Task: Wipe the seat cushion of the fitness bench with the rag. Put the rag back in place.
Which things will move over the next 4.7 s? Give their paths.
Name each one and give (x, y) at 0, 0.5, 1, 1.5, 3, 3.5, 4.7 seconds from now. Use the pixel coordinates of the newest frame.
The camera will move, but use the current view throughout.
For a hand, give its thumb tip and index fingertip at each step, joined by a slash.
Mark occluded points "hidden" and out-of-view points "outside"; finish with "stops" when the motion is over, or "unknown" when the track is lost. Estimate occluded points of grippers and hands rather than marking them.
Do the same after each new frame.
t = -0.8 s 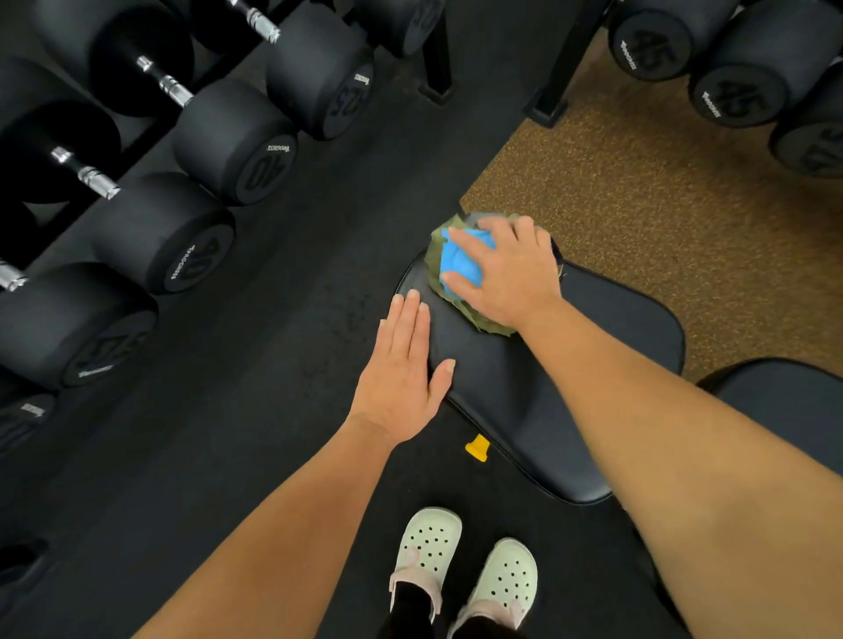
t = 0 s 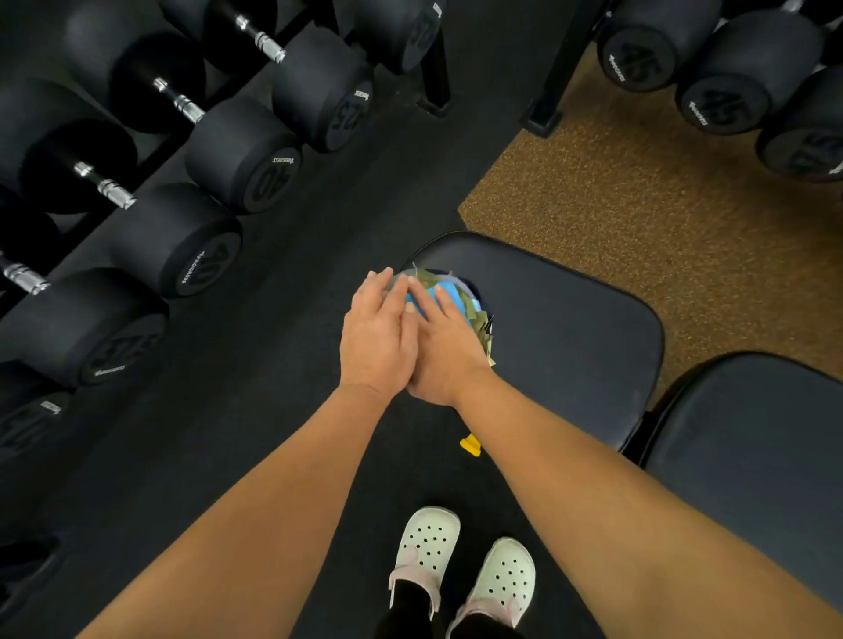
blue and olive green rag: (444, 306) (473, 349) (518, 298) outside hidden hidden outside
left hand: (406, 305)/(400, 277) (446, 338)/(439, 312) (543, 283)/(506, 256) outside unknown
right hand: (392, 360)/(381, 299) (447, 412)/(425, 386) (525, 342)/(522, 277) outside unknown

